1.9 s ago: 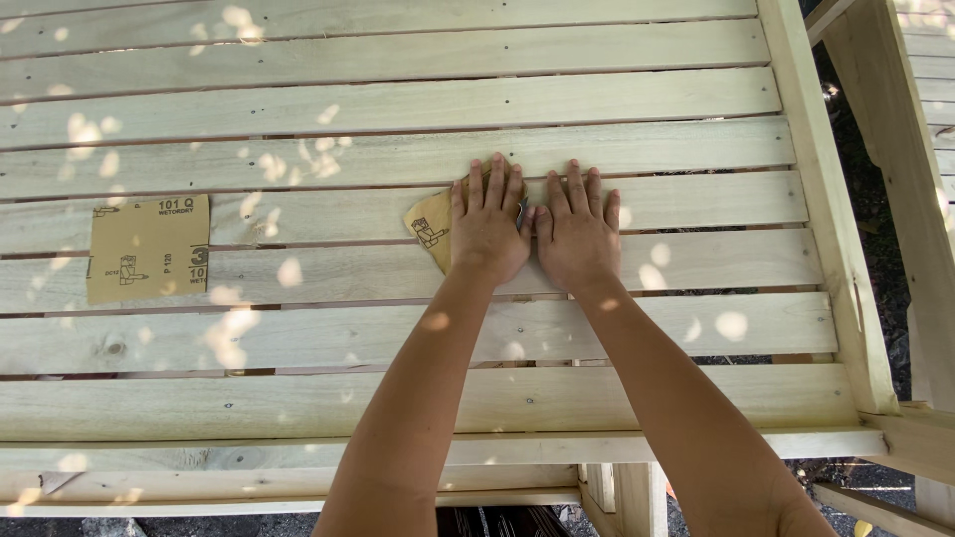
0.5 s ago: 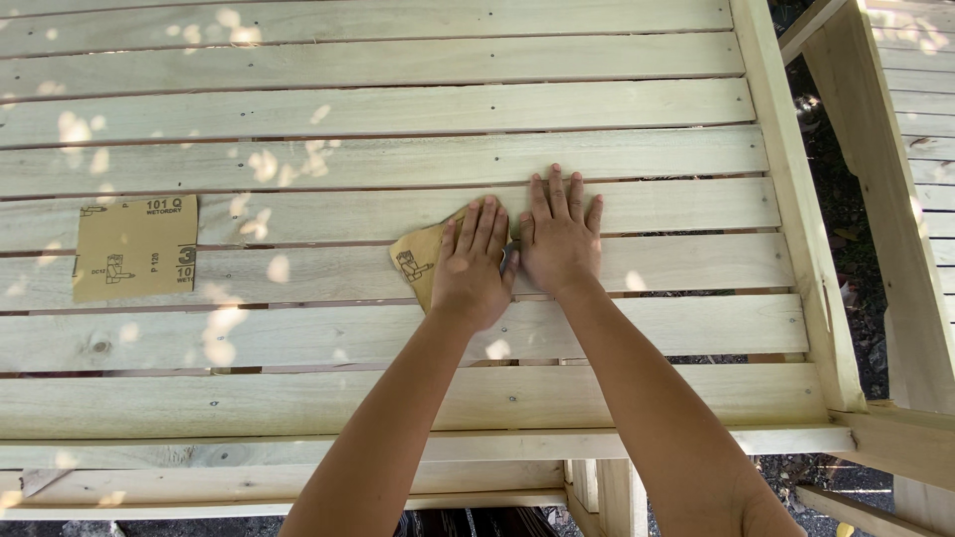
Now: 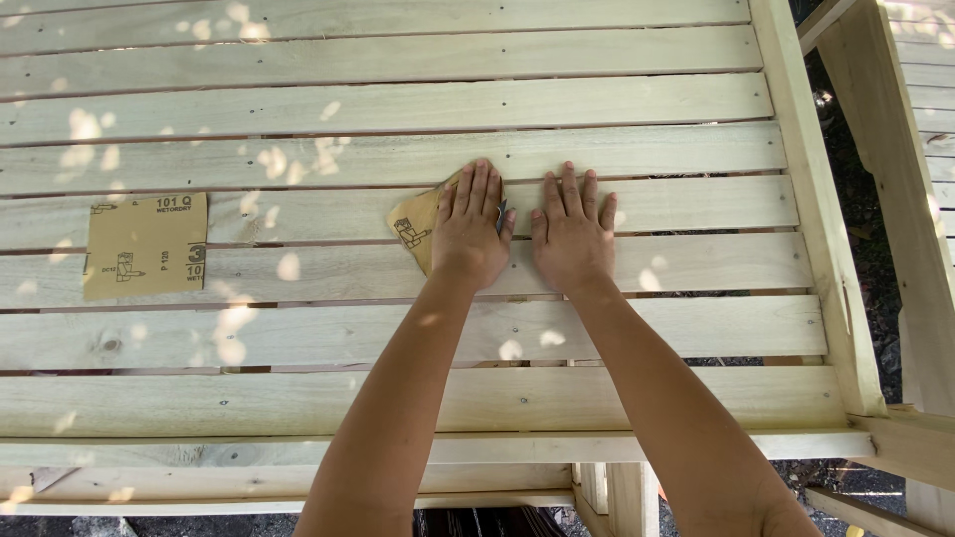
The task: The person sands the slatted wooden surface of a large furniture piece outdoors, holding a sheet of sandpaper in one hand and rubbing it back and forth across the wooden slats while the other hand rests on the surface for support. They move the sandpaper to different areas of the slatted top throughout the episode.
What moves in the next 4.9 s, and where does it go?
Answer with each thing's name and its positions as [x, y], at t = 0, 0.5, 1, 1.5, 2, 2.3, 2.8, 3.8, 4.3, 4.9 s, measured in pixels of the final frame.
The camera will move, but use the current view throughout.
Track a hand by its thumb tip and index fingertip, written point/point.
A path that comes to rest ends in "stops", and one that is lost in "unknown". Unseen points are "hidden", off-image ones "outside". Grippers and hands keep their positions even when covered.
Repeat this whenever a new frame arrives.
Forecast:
folded tan sandpaper: [443, 222] [415, 216] [400, 251] [399, 307] [402, 336] [422, 224] [415, 259] [403, 326] [416, 296] [429, 291]
left hand: [514, 213]/[495, 170] [483, 199]/[461, 159] [462, 232]/[442, 192] [468, 303]/[448, 254] [473, 339]/[457, 287] [485, 206]/[464, 166] [478, 247]/[461, 204] [472, 329]/[459, 277] [486, 300]/[471, 252] [497, 294]/[483, 245]
right hand: [538, 212]/[554, 173] [536, 214]/[556, 176] [484, 242]/[499, 198] [490, 241]/[508, 196] [498, 236]/[512, 192] [500, 237]/[511, 194] [507, 243]/[509, 203] [503, 238]/[508, 199] [509, 235]/[518, 198] [537, 218]/[557, 183]

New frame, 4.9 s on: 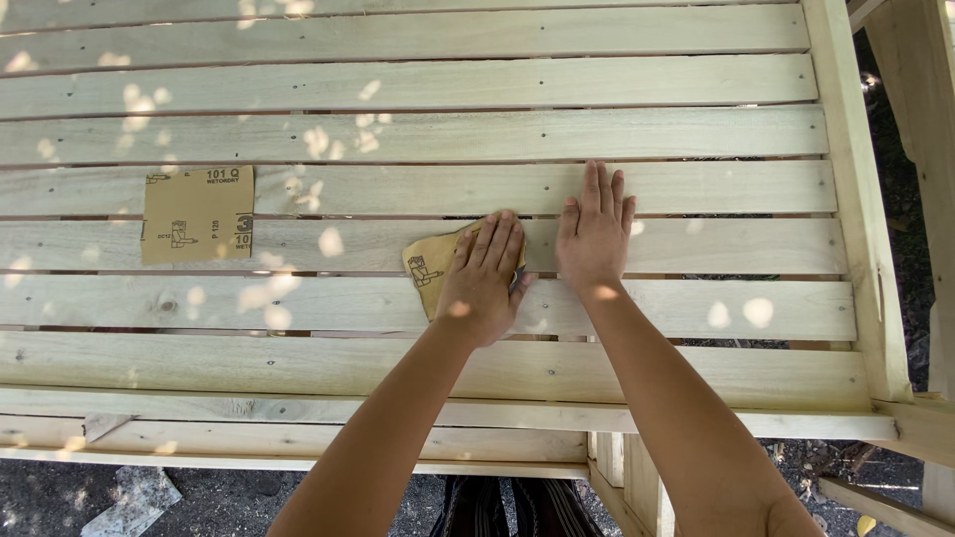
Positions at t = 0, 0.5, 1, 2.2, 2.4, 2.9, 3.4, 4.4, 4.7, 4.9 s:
folded tan sandpaper: [460, 267] [474, 200] [480, 204] [446, 189] [439, 249] [451, 198] [455, 199] [444, 288] [467, 184] [469, 202]
left hand: [527, 273]/[515, 224] [545, 200]/[532, 155] [546, 207]/[538, 162] [512, 178]/[496, 139] [510, 249]/[495, 204] [524, 192]/[513, 150] [524, 193]/[512, 148] [512, 295]/[506, 246] [533, 184]/[525, 145] [535, 211]/[529, 164]
right hand: [570, 198]/[591, 163] [562, 198]/[585, 167] [553, 199]/[575, 171] [530, 213]/[557, 171] [530, 213]/[556, 169] [535, 216]/[555, 176] [536, 215]/[552, 174] [533, 215]/[549, 174] [534, 211]/[554, 176] [542, 205]/[573, 170]

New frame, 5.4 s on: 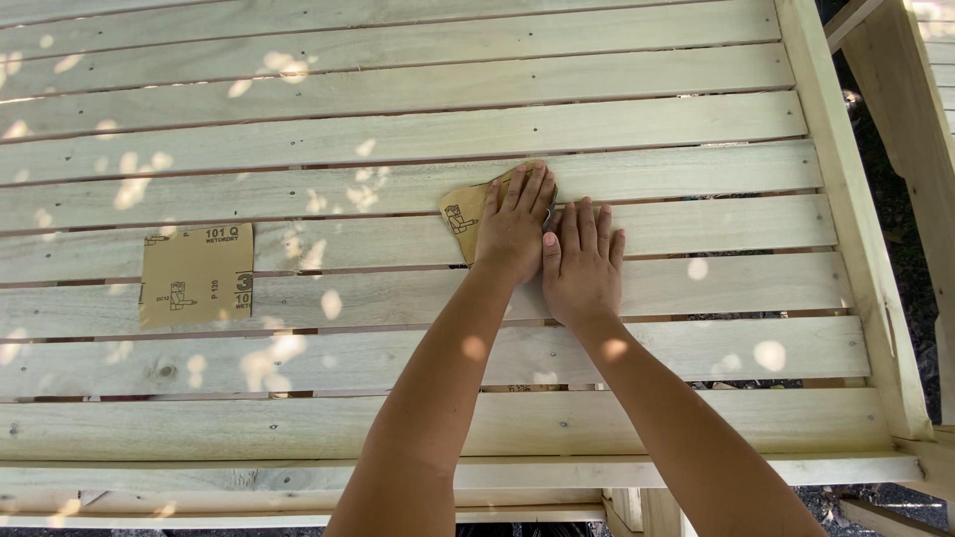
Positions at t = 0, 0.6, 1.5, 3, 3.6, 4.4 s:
folded tan sandpaper: [491, 212] [410, 237] [410, 337] [421, 248] [418, 274] [419, 230]
left hand: [555, 219]/[551, 171] [471, 220]/[458, 181] [477, 333]/[461, 284] [475, 246]/[467, 204] [473, 278]/[472, 236] [479, 232]/[476, 193]
right hand: [547, 235]/[571, 203] [502, 246]/[525, 204] [485, 242]/[505, 199] [487, 241]/[499, 203] stops

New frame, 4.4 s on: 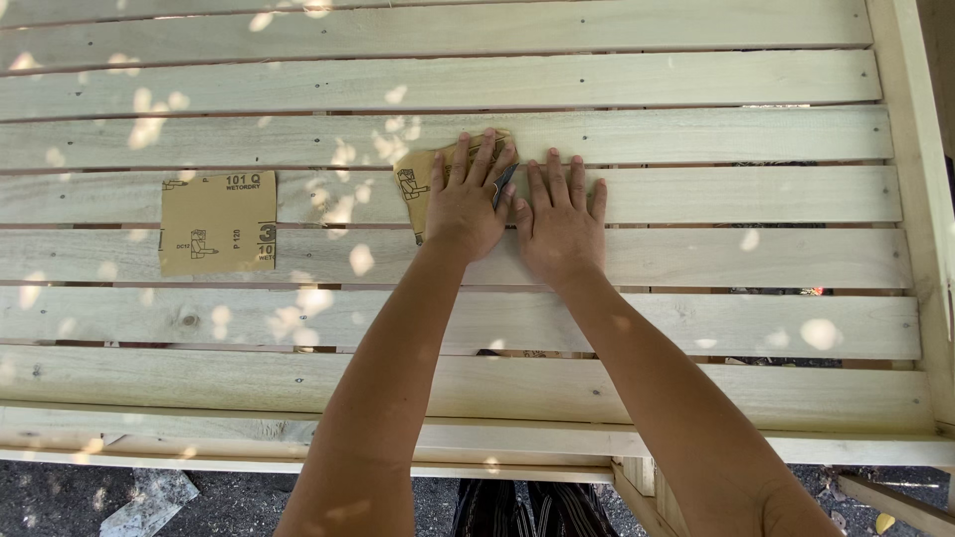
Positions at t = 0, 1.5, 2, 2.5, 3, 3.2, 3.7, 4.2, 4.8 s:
folded tan sandpaper: [449, 185] [437, 268] [446, 190] [445, 203] [440, 272] [445, 189] [410, 238] [391, 302] [388, 307]
left hand: [513, 190]/[512, 147] [497, 284]/[501, 237] [511, 193]/[504, 148] [505, 203]/[507, 161] [505, 278]/[507, 232] [510, 190]/[505, 148] [470, 232]/[463, 189] [451, 308]/[447, 259] [453, 313]/[446, 263]
right hand: [520, 202]/[533, 162] [521, 197]/[535, 158] [522, 200]/[535, 160] [519, 203]/[533, 163] [516, 205]/[532, 166] [517, 206]/[531, 168] [515, 201]/[534, 161] [485, 220]/[512, 173] [480, 216]/[505, 168]

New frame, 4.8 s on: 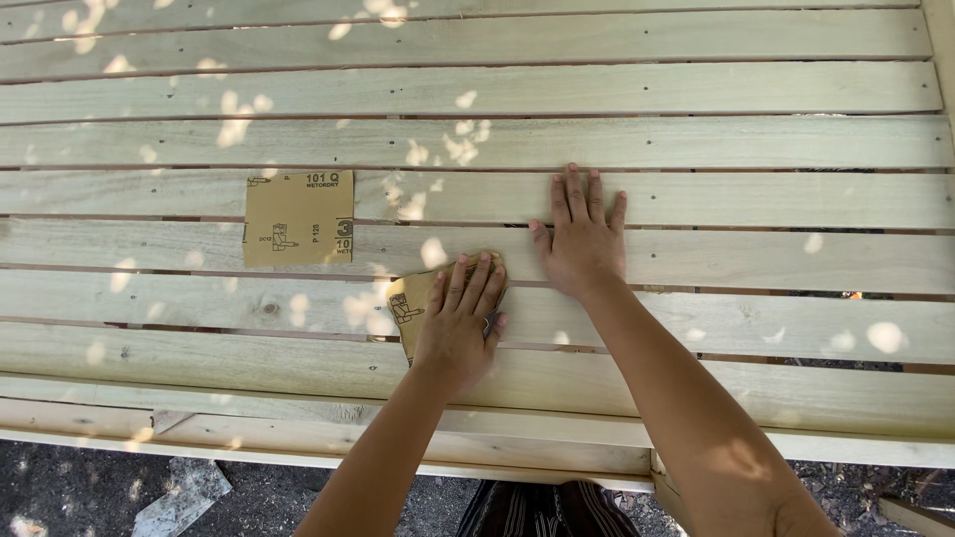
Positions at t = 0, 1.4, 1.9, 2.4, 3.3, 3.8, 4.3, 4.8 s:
folded tan sandpaper: [442, 306] [456, 237] [458, 295] [463, 283] [479, 196] [497, 260] [516, 280] [523, 230]
left hand: [504, 313]/[498, 264] [522, 230]/[505, 186] [524, 294]/[512, 244] [530, 283]/[516, 235] [546, 185]/[533, 144] [563, 265]/[558, 218] [583, 290]/[581, 241] [586, 237]/[576, 181]
right hand: [533, 220]/[558, 173] [534, 225]/[555, 181] [536, 215]/[556, 178] [578, 216]/[593, 177] [599, 209]/[620, 170] [594, 213]/[614, 174] [591, 207]/[608, 172] [599, 201]/[629, 171]

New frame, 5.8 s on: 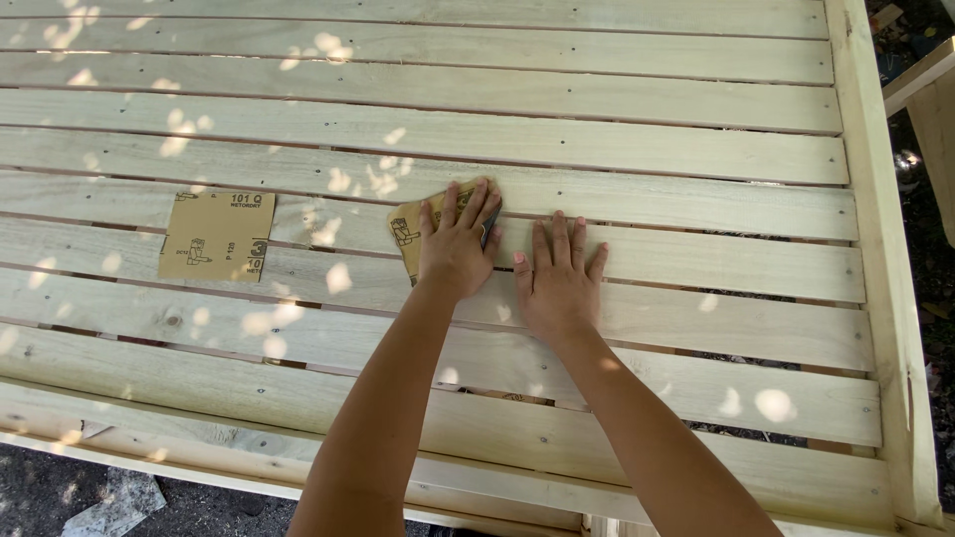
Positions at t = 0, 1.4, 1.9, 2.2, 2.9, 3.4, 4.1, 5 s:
folded tan sandpaper: [440, 230] [358, 262] [358, 227] [334, 318] [334, 286] [331, 316] [341, 282] [345, 267]
left hand: [500, 231]/[497, 192] [418, 260]/[410, 218] [420, 213]/[403, 173] [399, 318]/[386, 269] [397, 282]/[384, 235] [398, 314]/[383, 265] [406, 276]/[388, 227] [408, 254]/[388, 208]
right hand: [519, 256]/[543, 222] [444, 260]/[475, 217] [444, 265]/[476, 223] stops

